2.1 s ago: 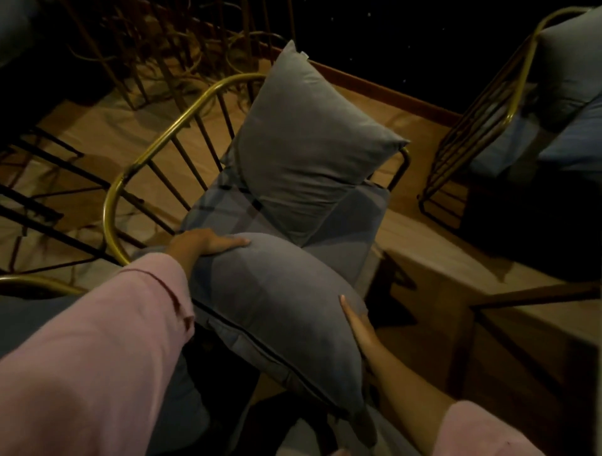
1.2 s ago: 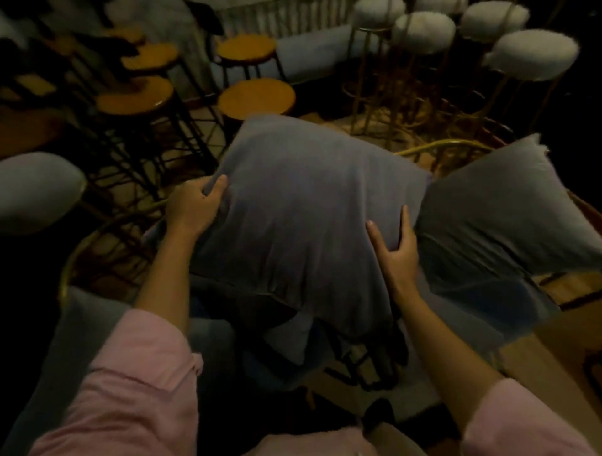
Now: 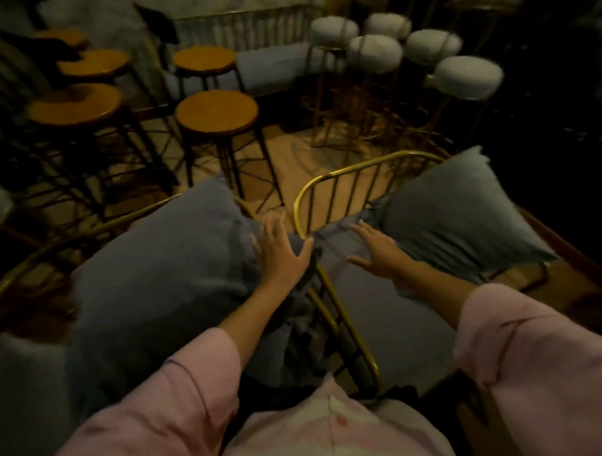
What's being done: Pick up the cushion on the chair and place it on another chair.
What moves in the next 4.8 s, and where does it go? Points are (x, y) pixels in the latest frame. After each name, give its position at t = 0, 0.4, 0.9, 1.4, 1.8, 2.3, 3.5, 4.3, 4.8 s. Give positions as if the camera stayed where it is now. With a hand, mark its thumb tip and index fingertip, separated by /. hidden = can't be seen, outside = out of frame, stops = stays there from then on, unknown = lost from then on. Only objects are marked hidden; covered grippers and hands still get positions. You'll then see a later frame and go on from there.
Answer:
blue-grey velvet cushion: (160, 287) (160, 287) (160, 287) (160, 287) (160, 287) (160, 287) (160, 287) (187, 295) (200, 311)
grey-green velvet cushion: (456, 216) (456, 216) (456, 215) (456, 214) (443, 242) (431, 278) (420, 261) stops
left hand: (312, 239)/(281, 213) (405, 236)/(383, 216) (408, 215)/(398, 224) (401, 215)/(388, 228) (397, 242)/(371, 258) (402, 272)/(370, 287) (404, 265)/(362, 258) (136, 337)/(98, 365) (97, 308)/(97, 343)
right hand: (347, 257)/(352, 224) (466, 225)/(487, 206) (466, 207)/(480, 179) (464, 210)/(475, 186) (467, 237)/(468, 208) (445, 270)/(444, 242) (422, 254)/(411, 225) (213, 250)/(241, 221) (210, 241)/(237, 203)

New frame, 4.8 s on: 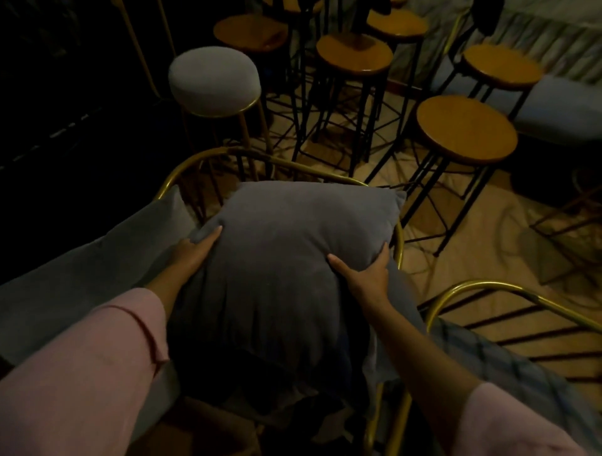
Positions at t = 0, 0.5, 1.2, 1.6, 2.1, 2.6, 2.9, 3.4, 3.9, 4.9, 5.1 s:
blue-grey velvet cushion: (282, 277) (358, 284) outside (558, 354) (558, 351) (570, 314) stops
blue-grey velvet cushion: (400, 306) (400, 306) (400, 306) (400, 306) (400, 306) (400, 306) (338, 293) (332, 293) (344, 332) outside outside
left hand: (214, 225)/(198, 245) (259, 189)/(241, 188) outside/(582, 283) (549, 390)/(487, 336) (546, 378)/(488, 337) (371, 354)/(354, 331) (266, 343)/(252, 332) (274, 301)/(284, 315) (260, 327)/(254, 328) outside outside
right hand: (329, 256)/(387, 239) (480, 313)/(524, 274) outside outside outside (487, 391)/(480, 381) (370, 312)/(399, 288) (350, 301)/(397, 270) (429, 388)/(470, 353) outside outside

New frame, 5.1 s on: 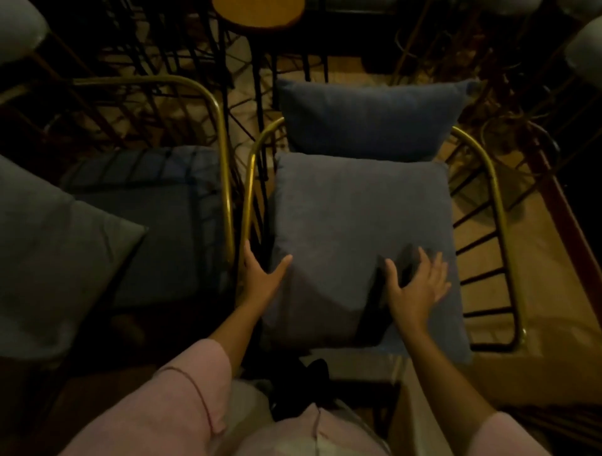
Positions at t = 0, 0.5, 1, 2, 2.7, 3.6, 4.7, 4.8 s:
blue-grey velvet cushion: (362, 249) (363, 233) (363, 233) (363, 233) (363, 233) (357, 259) (146, 178) (122, 156)
grey-green velvet cushion: (52, 259) (52, 259) outside (83, 214) (116, 222) (136, 228) stops
left hand: (292, 255)/(247, 237) (57, 255)/outside outside (27, 199)/(21, 210) (88, 219)/(56, 212) (317, 239)/(276, 218) outside outside
right hand: (391, 263)/(422, 252) (181, 239)/(196, 204) (81, 269)/(122, 263) (139, 197)/(174, 201) (157, 215)/(184, 211) (426, 248)/(455, 267) (150, 94)/(189, 120) (126, 70)/(171, 98)

